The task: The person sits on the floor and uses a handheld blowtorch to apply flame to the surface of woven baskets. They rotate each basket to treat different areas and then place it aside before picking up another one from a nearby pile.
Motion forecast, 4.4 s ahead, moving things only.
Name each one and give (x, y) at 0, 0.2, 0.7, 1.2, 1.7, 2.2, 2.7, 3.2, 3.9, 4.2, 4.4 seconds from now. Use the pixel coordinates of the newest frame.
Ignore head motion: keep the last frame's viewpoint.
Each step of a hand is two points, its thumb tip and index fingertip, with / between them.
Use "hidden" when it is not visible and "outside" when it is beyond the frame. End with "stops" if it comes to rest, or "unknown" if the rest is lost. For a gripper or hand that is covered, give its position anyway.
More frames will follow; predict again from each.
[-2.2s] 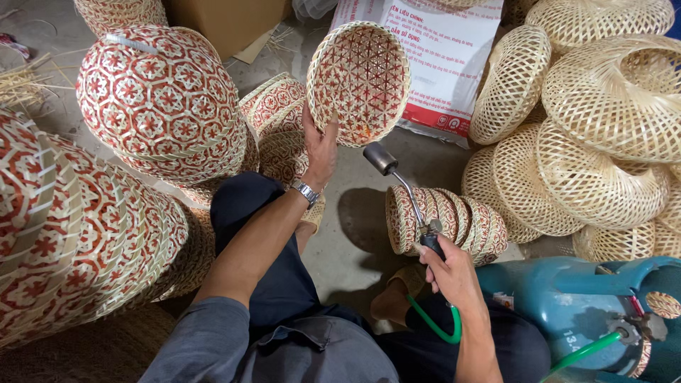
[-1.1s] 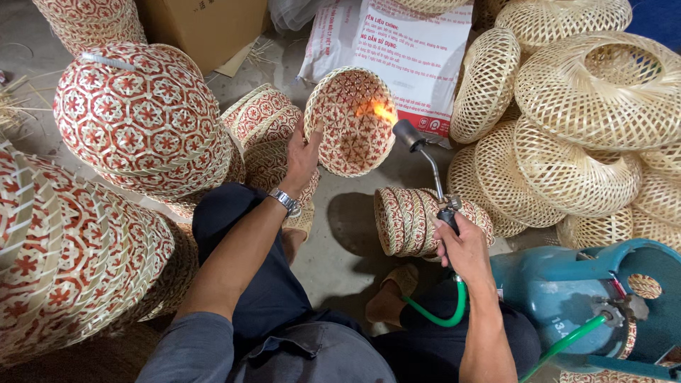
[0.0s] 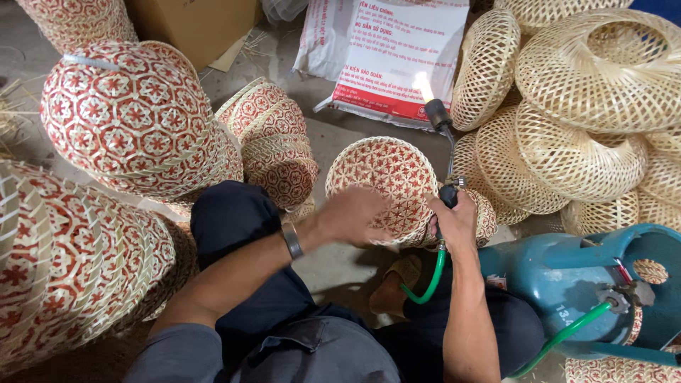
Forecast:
blowtorch with green hose: (450, 160) (448, 155) (430, 174) (446, 174) (436, 172) (414, 178) (420, 173) (413, 153) (405, 168) (429, 162) (438, 155)
red-patterned woven basket with white loop: (381, 189) (383, 169) (341, 130) (330, 111) (324, 94) (319, 88) (318, 88) (329, 103) (302, 84) (319, 87) (332, 113)
left hand: (388, 240)/(386, 203) (371, 218)/(377, 220) (323, 103)/(323, 113) (275, 83)/(280, 88) (259, 74)/(277, 72) (264, 84)/(280, 77) (275, 80)/(282, 91) (311, 103)/(314, 110) (256, 87)/(271, 76) (269, 84)/(276, 86) (292, 94)/(298, 103)
right hand: (427, 196)/(438, 199) (436, 188)/(438, 197) (448, 222)/(442, 232) (459, 223)/(453, 231) (452, 225)/(446, 231) (430, 228)/(423, 232) (440, 225)/(434, 232) (426, 196)/(424, 208) (421, 214)/(416, 221) (445, 208)/(439, 212) (453, 194)/(447, 201)

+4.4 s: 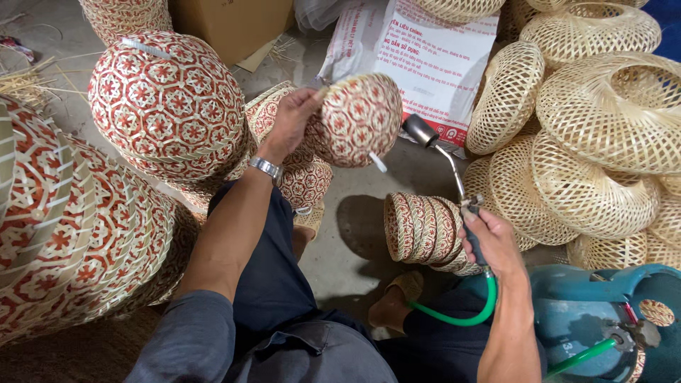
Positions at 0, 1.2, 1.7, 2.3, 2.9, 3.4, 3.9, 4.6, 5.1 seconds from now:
blowtorch with green hose: (455, 173) (465, 180) (461, 182) (467, 177) (490, 177) (475, 178) (466, 185) (454, 183) (451, 184)
red-patterned woven basket with white loop: (356, 119) (186, 67) (182, 74) (177, 69) hidden hidden hidden (150, 72) (150, 72)
red-patterned woven basket with white loop: (397, 228) (397, 228) (397, 228) (397, 228) (390, 212) (381, 208) (355, 208) (363, 207) (371, 210)
red-patterned woven basket: hidden hidden hidden hidden hidden hidden (425, 208) (441, 226) (463, 208)
left hand: (321, 96)/(325, 105) (145, 121)/(175, 120) (235, 101)/(150, 83) (227, 57)/(189, 20) (397, 216)/(393, 207) (397, 203)/(387, 204) (376, 195)/(375, 197) (394, 222)/(392, 207) (395, 206)/(387, 198)
right hand: (467, 213)/(459, 219) (477, 235)/(471, 237) (470, 234)/(463, 236) (467, 228)/(463, 232) (470, 227)/(468, 232) (456, 223)/(458, 231) (451, 227)/(451, 231) (422, 219)/(440, 228) (413, 227)/(445, 222)

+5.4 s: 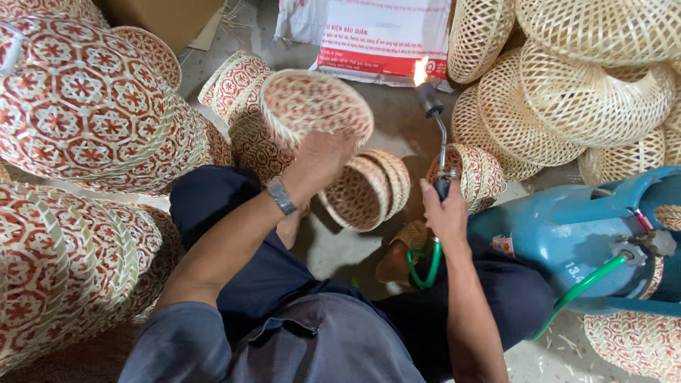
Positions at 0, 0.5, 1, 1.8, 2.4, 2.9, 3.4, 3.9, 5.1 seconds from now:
blowtorch with green hose: (443, 144) (436, 152) (433, 155) (415, 156) (401, 160) (412, 162) (410, 145) (399, 137) (408, 144)
red-patterned woven basket with white loop: (316, 115) (310, 102) (301, 97) (298, 77) (299, 62) (302, 76) (312, 101) (312, 88) (298, 62)
left hand: (342, 150)/(344, 147) (271, 59)/(275, 76) (234, 56)/(248, 73) (226, 55)/(253, 52) (228, 60)/(256, 56) (241, 56)/(260, 65) (291, 75)/(289, 93) (294, 85)/(299, 96) (251, 67)/(259, 62)
right hand: (424, 187)/(437, 190) (454, 215)/(453, 227) (451, 217)/(452, 230) (434, 213)/(434, 224) (419, 208)/(420, 218) (434, 209)/(434, 221) (427, 192)/(431, 206) (406, 186)/(414, 198) (421, 192)/(421, 201)

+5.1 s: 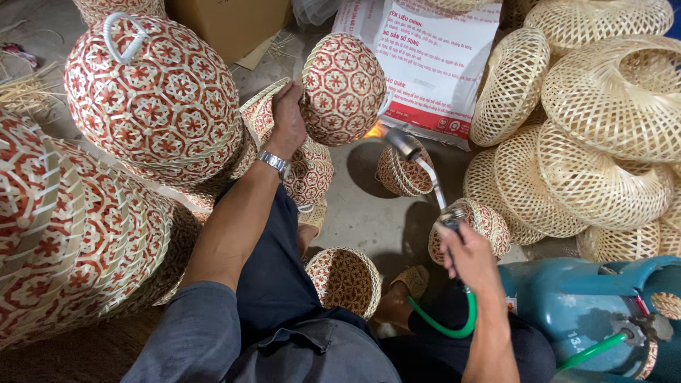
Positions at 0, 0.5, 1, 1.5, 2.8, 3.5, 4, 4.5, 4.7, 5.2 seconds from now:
blowtorch with green hose: (435, 182) (425, 189) (443, 175) (461, 163) (476, 147) (479, 154) (419, 168) (403, 168) (405, 159) (408, 180)
red-patterned woven basket with white loop: (343, 89) (339, 81) (347, 98) (361, 97) (395, 154) (392, 187) (385, 151) (383, 130) (384, 123) (375, 98)
left hand: (299, 85)/(307, 82) (288, 83)/(305, 76) (338, 116)/(342, 109) (349, 159)/(354, 154) (407, 224)/(416, 197) (361, 162)/(356, 164) (352, 147)/(351, 146) (348, 137)/(347, 128) (347, 135)/(345, 119) (336, 121)/(330, 102)
right hand: (441, 228)/(439, 237) (436, 231)/(436, 243) (450, 223)/(447, 233) (458, 207)/(458, 219) (434, 181)/(448, 189) (460, 204)/(460, 209) (419, 214)/(426, 217) (406, 209)/(413, 211) (402, 205)/(408, 210) (406, 227)/(414, 226)

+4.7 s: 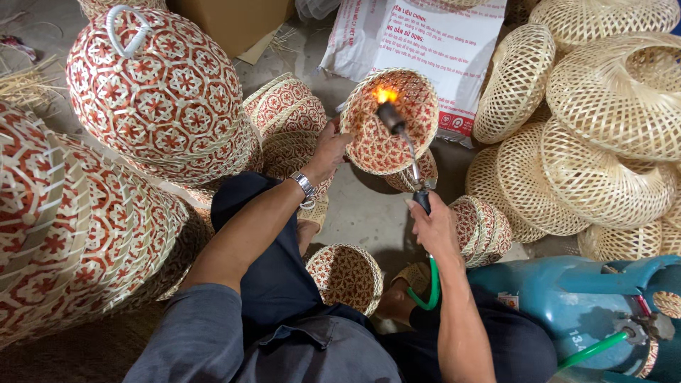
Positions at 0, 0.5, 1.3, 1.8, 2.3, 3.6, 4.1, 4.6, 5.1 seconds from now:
blowtorch with green hose: (412, 157) (415, 179) (435, 178) (457, 172) (459, 173) (450, 166) (472, 180) (456, 185) (497, 184)
red-patterned woven basket with white loop: (389, 121) (381, 95) (371, 89) (373, 109) (380, 136) (384, 135) (384, 104) (351, 87) (337, 21)
left hand: (352, 133)/(350, 117) (341, 119)/(335, 100) (333, 115)/(329, 103) (335, 120)/(336, 111) (345, 128)/(340, 134) (345, 131)/(347, 130) (346, 134)/(354, 144) (335, 126)/(347, 138) (326, 84)/(343, 94)
right hand: (408, 205)/(414, 209) (412, 226)/(421, 225) (431, 223)/(435, 226) (449, 218)/(454, 221) (452, 215)/(458, 221) (444, 210)/(449, 214) (472, 235)/(470, 238) (465, 243)/(462, 243) (487, 240)/(484, 245)

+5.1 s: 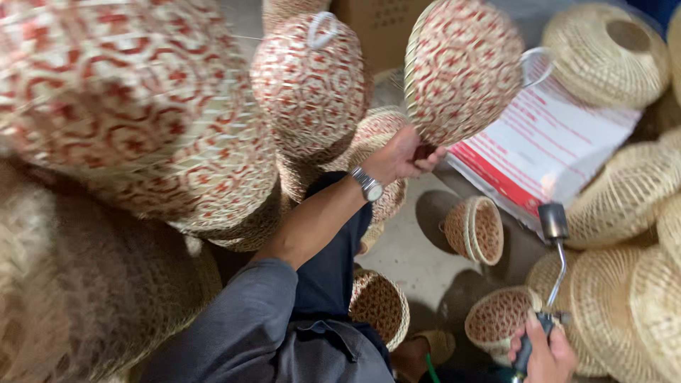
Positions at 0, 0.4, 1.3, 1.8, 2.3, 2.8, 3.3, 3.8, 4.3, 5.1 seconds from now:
blowtorch with green hose: (561, 271) (554, 271) (573, 259) (585, 266) (599, 273) (611, 273) (584, 269) (585, 272) (581, 270) (556, 269)
red-patterned woven basket with white loop: (464, 70) (337, 32) (300, 72) (295, 76) (314, 65) hidden hidden hidden hidden hidden
small nested red-patterned woven baskets: (473, 230) (473, 230) (473, 230) (473, 230) (473, 230) (474, 210) (408, 242) (406, 219) (393, 234) (440, 275)
left hand: (430, 119)/(442, 133) (370, 78)/(383, 86) (349, 140)/(345, 120) (386, 103)/(377, 68) (446, 267)/(459, 255) (444, 240)/(455, 235) (395, 277)/(401, 260) (393, 258)/(393, 241) (347, 260)/(349, 253) (426, 254)/(423, 257)
right hand: (531, 322)/(526, 327) (525, 318)/(519, 332) (534, 308)/(532, 312) (548, 310)/(548, 309) (552, 311)/(550, 312) (560, 314)/(559, 317) (545, 308)/(542, 315) (545, 311)/(541, 316) (542, 310)/(539, 320) (511, 298)/(517, 313)

